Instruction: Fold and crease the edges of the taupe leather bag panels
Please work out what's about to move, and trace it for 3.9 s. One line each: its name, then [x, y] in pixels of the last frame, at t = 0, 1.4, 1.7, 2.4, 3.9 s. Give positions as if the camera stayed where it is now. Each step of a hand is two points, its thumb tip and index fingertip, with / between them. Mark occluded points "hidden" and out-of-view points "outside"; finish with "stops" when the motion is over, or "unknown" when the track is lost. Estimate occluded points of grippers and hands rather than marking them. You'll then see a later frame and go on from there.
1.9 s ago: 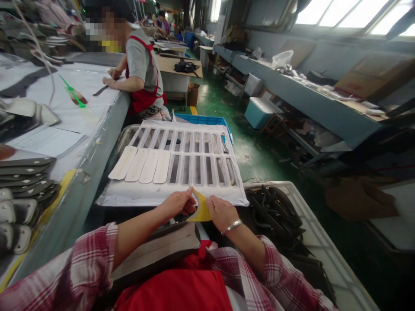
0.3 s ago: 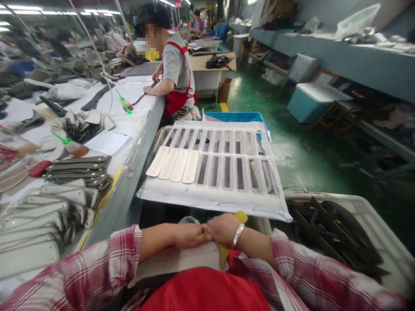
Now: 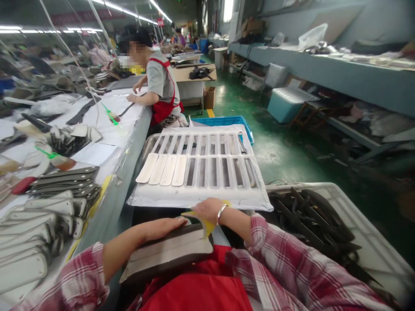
yellow Y-shaped creasing tool: [207, 221] [225, 254] [218, 249] [205, 247] [194, 204]
taupe leather bag with cream base: [169, 251] [163, 256] [159, 252] [151, 254] [160, 253]
left hand: [184, 218]/[192, 222] [203, 252]/[206, 219] [196, 251]/[205, 219] [197, 258]/[199, 219] [197, 263]/[193, 230]
right hand: [192, 212]/[199, 214] [218, 260]/[216, 249] [212, 255]/[210, 249] [198, 245]/[205, 241] [181, 204]/[186, 205]

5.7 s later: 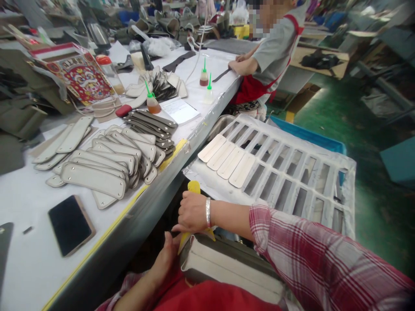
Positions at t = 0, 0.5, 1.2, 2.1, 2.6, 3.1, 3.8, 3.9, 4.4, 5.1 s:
yellow Y-shaped creasing tool: [194, 212] [191, 209] [198, 212] [222, 227] [231, 243] [226, 221] [264, 310] outside outside [221, 302]
taupe leather bag with cream base: hidden [232, 267] [234, 271] [230, 267] [232, 275] [233, 277] [229, 282] [227, 283] [243, 297] [242, 280]
right hand: [173, 231]/[186, 223] [182, 231]/[185, 228] [176, 232]/[188, 230] [191, 225]/[199, 229] [207, 226]/[218, 233] [201, 214]/[217, 218] [256, 284]/[255, 285] outside outside [228, 310]/outside

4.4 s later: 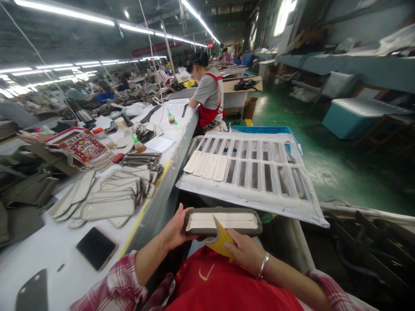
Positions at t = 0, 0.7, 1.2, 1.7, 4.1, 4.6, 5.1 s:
yellow Y-shaped creasing tool: [223, 242] [214, 234] [203, 244] [183, 255] [188, 239] [192, 242] [196, 245]
left hand: [184, 203]/[196, 208] [181, 203]/[195, 206] [172, 209]/[189, 211] [167, 213]/[186, 210] [194, 207]/[195, 209] [206, 206]/[203, 198] [189, 195]/[190, 194]
right hand: [227, 242]/[224, 242] [219, 235]/[219, 241] [199, 232]/[198, 238] [183, 239]/[183, 248] [191, 231]/[186, 237] unknown

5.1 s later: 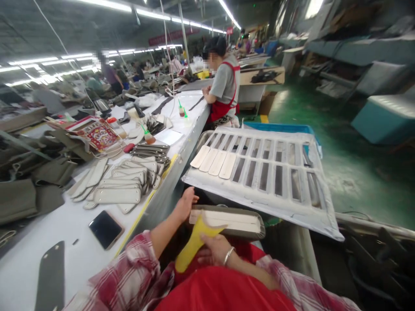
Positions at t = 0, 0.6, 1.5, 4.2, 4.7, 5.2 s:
yellow Y-shaped creasing tool: [196, 240] [227, 199] [226, 213] [260, 195] stops
taupe leather bag with cream base: [227, 222] [223, 222] [237, 235] [226, 224] [226, 224] hidden
left hand: [193, 191]/[195, 190] [183, 221]/[186, 210] [193, 199]/[199, 204] unknown
right hand: [200, 232]/[199, 237] [208, 200]/[208, 195] [193, 201]/[199, 197] [256, 198]/[252, 188] [258, 224]/[261, 233] [261, 219]/[267, 228]

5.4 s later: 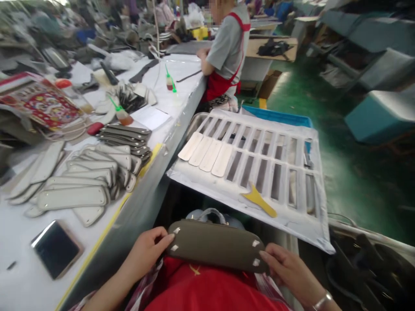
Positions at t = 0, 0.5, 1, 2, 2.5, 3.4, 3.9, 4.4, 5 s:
taupe oblong leather panel with metal studs: [217, 245] [211, 245] [221, 247] [214, 248] [212, 244] [209, 246] [204, 245] [206, 243] [203, 247]
left hand: [174, 234]/[167, 247] [170, 233]/[165, 246] [215, 253]/[218, 226] [256, 269]/[260, 242] [257, 263]/[258, 239] [169, 236]/[162, 246] [167, 236]/[160, 243] [167, 236]/[159, 240] [162, 236]/[166, 207]
right hand: [259, 251]/[267, 264] [255, 248]/[264, 264] [262, 252]/[268, 265] [265, 254]/[270, 267] [265, 251]/[272, 267] [177, 267]/[181, 222] [178, 262]/[179, 223] [175, 265]/[179, 220] [214, 269]/[216, 216]

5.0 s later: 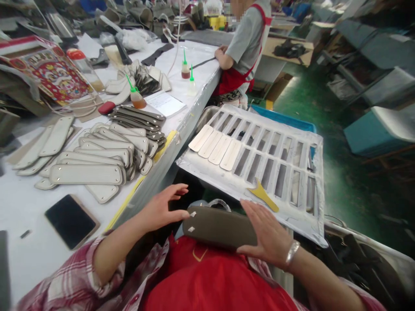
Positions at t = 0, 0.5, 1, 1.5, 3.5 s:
left hand: [190, 216]/[191, 191] [222, 243]/[222, 214] [207, 246]/[213, 225] [203, 241]/[207, 222] [271, 247]/[286, 220]
right hand: [235, 250]/[237, 204] [245, 253]/[246, 218] [234, 271]/[228, 233] [232, 254]/[226, 229] unknown

